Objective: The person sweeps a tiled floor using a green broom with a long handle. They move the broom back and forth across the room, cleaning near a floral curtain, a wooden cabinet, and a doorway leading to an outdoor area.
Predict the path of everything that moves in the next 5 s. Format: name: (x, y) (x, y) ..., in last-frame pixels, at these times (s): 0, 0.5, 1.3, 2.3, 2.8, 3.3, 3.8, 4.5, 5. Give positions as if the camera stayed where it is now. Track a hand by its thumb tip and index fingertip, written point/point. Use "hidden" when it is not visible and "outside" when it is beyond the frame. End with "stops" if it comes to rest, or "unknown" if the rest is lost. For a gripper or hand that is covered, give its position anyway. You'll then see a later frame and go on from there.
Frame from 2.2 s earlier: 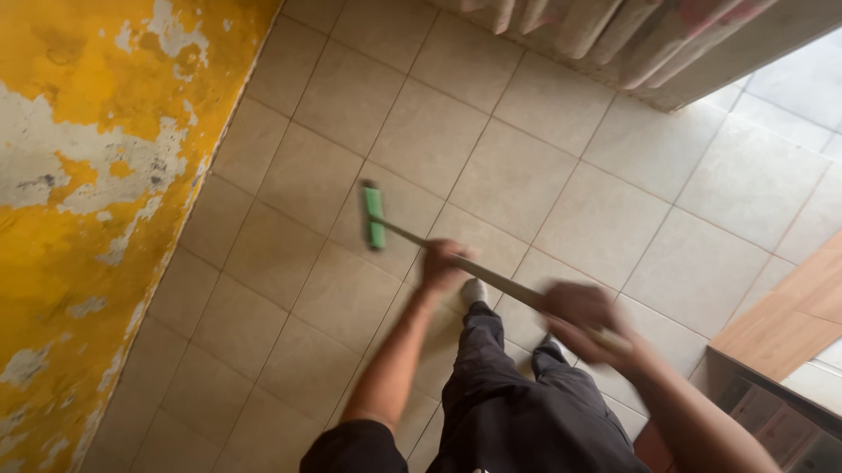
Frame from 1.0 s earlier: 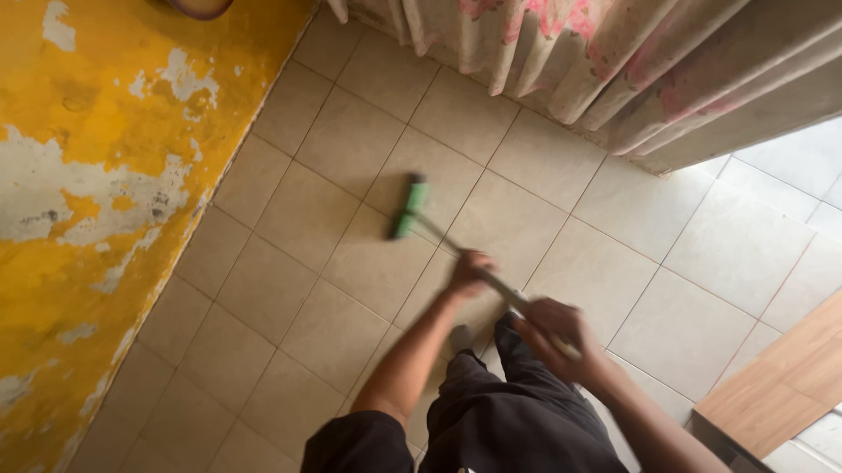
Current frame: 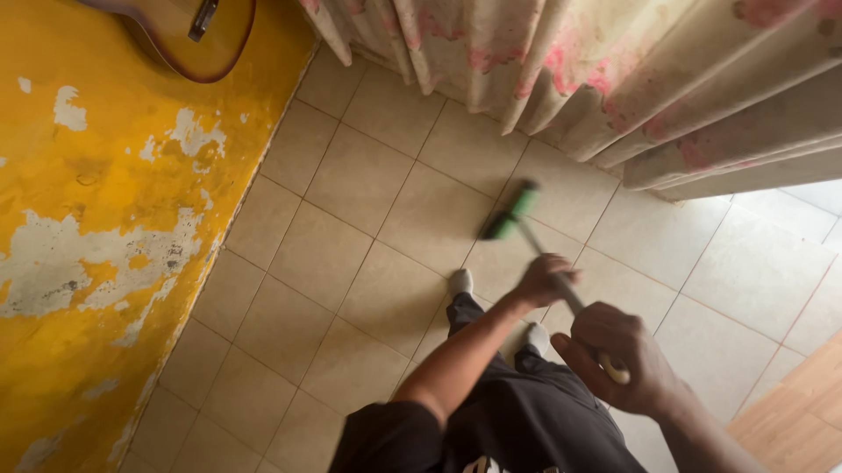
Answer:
green broom with long handle: (560, 282) (465, 231) (474, 222) (449, 205) (593, 235) (540, 262) (638, 272) (558, 309) (568, 348)
left hand: (577, 280)/(564, 283) (479, 229)/(471, 238) (487, 222)/(480, 224) (460, 208)/(447, 214) (596, 245)/(582, 243) (548, 263)/(529, 263) (640, 276)/(622, 275) (559, 298)/(541, 298) (564, 333)/(541, 334)
right hand: (551, 336)/(578, 355) (495, 279)/(510, 289) (506, 284)/(517, 278) (495, 251)/(507, 258) (580, 268)/(600, 294) (597, 331)/(606, 337) (611, 339)/(650, 351) (574, 372)/(606, 387) (626, 435)/(644, 443)

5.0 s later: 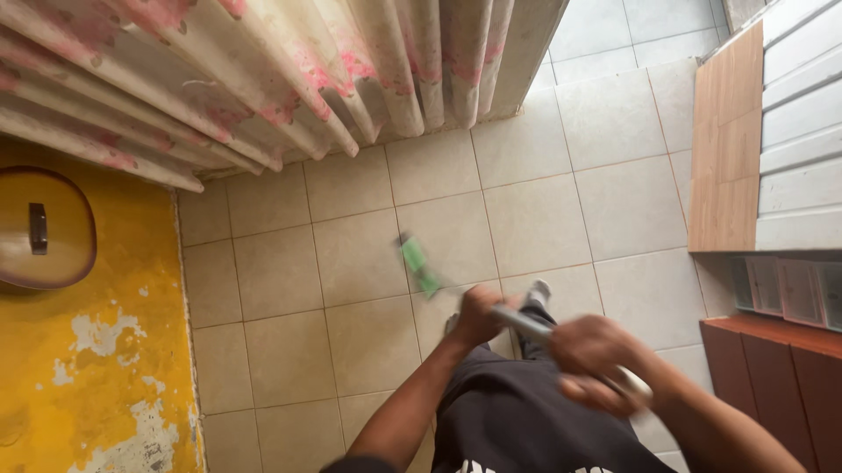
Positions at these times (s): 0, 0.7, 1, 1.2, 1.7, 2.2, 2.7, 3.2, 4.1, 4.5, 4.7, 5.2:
green broom with long handle: (505, 314) (583, 232) (603, 290) (599, 283) (644, 229) (590, 220) (673, 170) (671, 105) (590, 235) (611, 306) (602, 314) (650, 87)
left hand: (514, 301)/(495, 311) (590, 223)/(574, 234) (597, 279)/(581, 295) (589, 272)/(578, 287) (645, 213)/(624, 220) (576, 226)/(565, 230) (659, 172)/(635, 184) (665, 117)/(643, 123) (669, 105)/(694, 111) (683, 255)/(640, 263) (671, 272)/(626, 277) (700, 88)/(665, 63)
right hand: (562, 376)/(586, 375) (584, 304)/(622, 307) (702, 336)/(741, 328) (663, 302)/(707, 301) (660, 302)/(696, 307) (657, 216)/(680, 228) (759, 222)/(814, 222) (686, 137)/(721, 148) (612, 244)/(606, 256) (584, 306)/(576, 322) (575, 302)/(573, 314) (607, 92)/(603, 110)

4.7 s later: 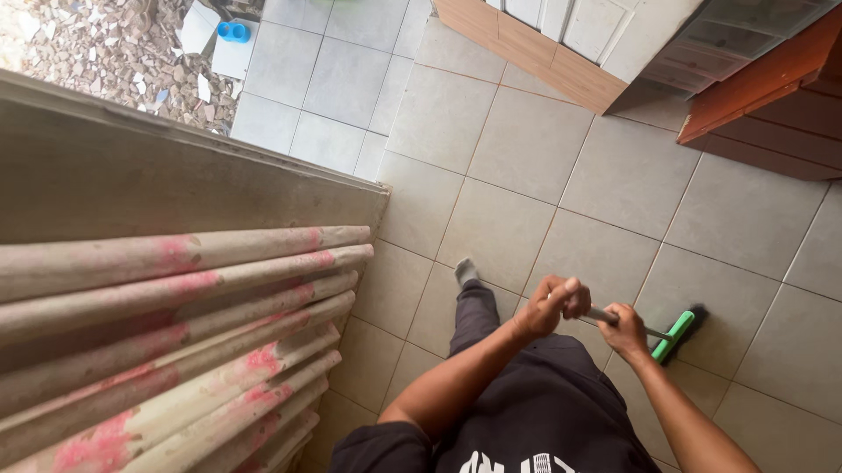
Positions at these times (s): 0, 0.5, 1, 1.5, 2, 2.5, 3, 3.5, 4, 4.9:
green broom with long handle: (605, 317) (398, 226) (443, 257) (371, 200) (417, 228) (361, 178) (634, 238) (566, 175) (610, 193) (558, 197)
left hand: (573, 278)/(564, 312) (391, 274)/(362, 285) (385, 275)/(378, 276) (363, 248)/(333, 255) (340, 231)/(322, 239) (372, 227)/(345, 233) (605, 234)/(575, 242) (628, 197)/(584, 207) (634, 215)/(607, 230) (619, 225)/(578, 242)
right hand: (590, 308)/(603, 314) (399, 221)/(413, 227) (448, 261)/(462, 269) (376, 205)/(390, 209) (426, 239)/(440, 250) (358, 190)/(370, 194) (605, 243)/(619, 253) (526, 190)/(543, 201) (577, 212)/(589, 215) (522, 207)/(537, 216)

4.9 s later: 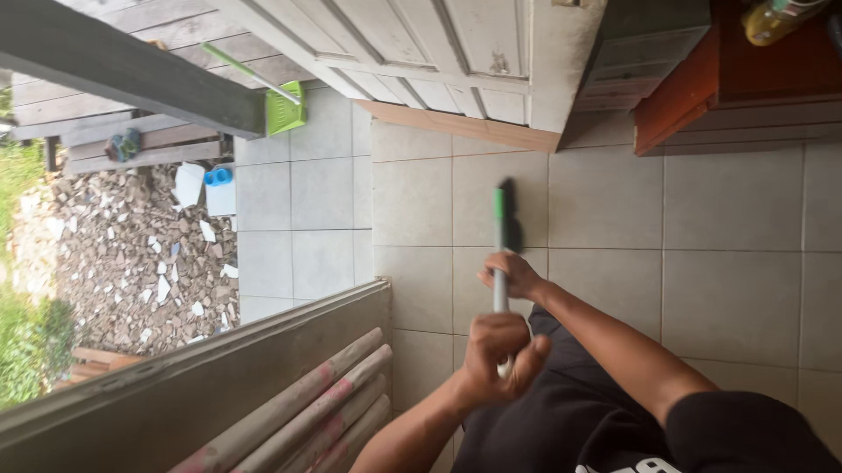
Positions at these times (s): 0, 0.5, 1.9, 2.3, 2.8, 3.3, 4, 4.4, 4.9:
green broom with long handle: (500, 280) (622, 343) (580, 350) (836, 321) (745, 324) (834, 280) (799, 278) (652, 277) (664, 285)
left hand: (540, 341)/(511, 366) (577, 367)/(558, 381) outside outside/(838, 397) outside outside outside/(817, 371) outside/(801, 389) (679, 328)/(652, 343)
right hand: (483, 277)/(501, 279) (600, 326)/(619, 334) (531, 324)/(548, 327) (758, 305)/(773, 308) (652, 309)/(667, 307) (750, 269)/(766, 272) (727, 278)/(741, 283) (592, 274)/(610, 275) (625, 280)/(645, 280)

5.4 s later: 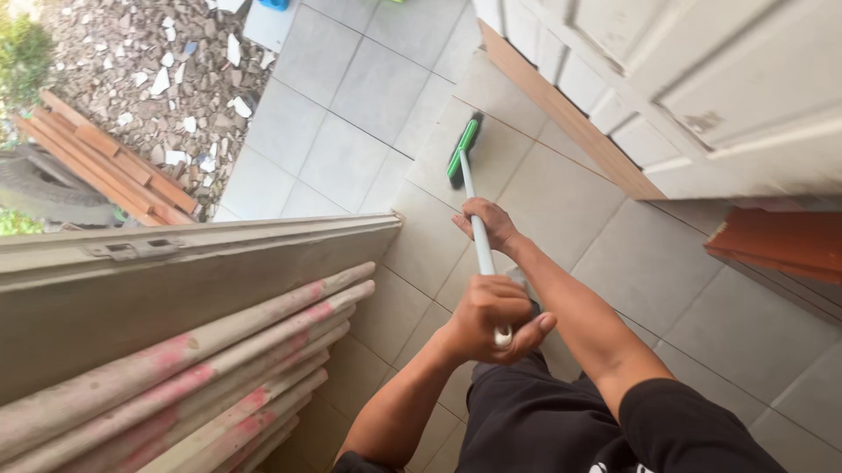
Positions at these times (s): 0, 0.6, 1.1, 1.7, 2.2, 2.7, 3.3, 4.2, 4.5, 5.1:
green broom with long handle: (479, 231) (491, 227) (488, 184) (513, 87) (543, 132) (544, 149) (513, 114) (435, 217) (416, 215) (496, 198)
left hand: (549, 329)/(503, 343) (525, 287)/(480, 299) (535, 236)/(484, 248) (613, 105)/(570, 130) (642, 135)/(599, 162) (651, 186)/(592, 213) (640, 148)/(613, 171) (432, 258)/(396, 280) (465, 254)/(443, 270) (458, 188)/(452, 206)
right hand: (455, 221)/(471, 225) (481, 226)/(497, 235) (471, 186)/(486, 190) (485, 108)/(499, 108) (512, 146)/(528, 155) (514, 160)/(527, 163) (487, 125)/(497, 123) (437, 220)/(457, 224) (408, 213)/(423, 217) (498, 211)/(509, 210)

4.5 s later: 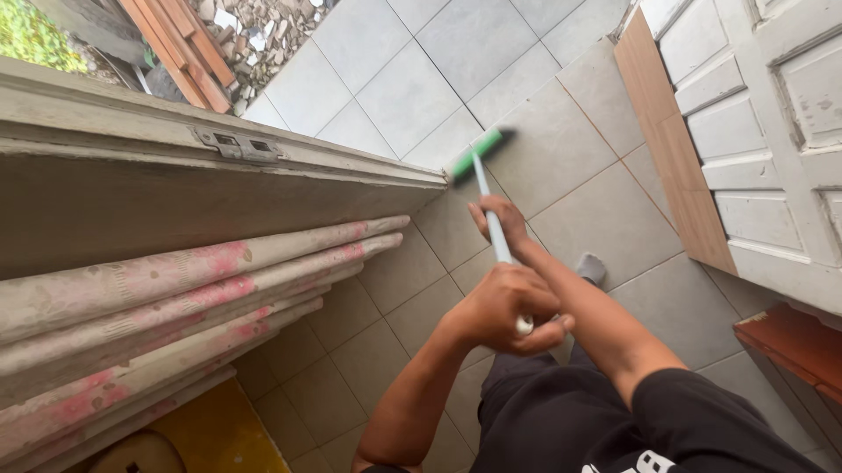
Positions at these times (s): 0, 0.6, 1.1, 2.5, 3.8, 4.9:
green broom with long handle: (495, 229) (589, 249) (584, 209) (569, 148) (578, 245) (515, 256)
left hand: (562, 324)/(528, 326) (597, 260)/(577, 273) (656, 345)/(592, 337) (630, 227)/(583, 226) (577, 255)/(540, 271) (566, 356)/(529, 359)
right hand: (472, 208)/(485, 217) (563, 244)/(574, 248) (549, 186)/(564, 190) (536, 138)/(551, 149) (548, 236)/(569, 253) (489, 236)/(505, 247)

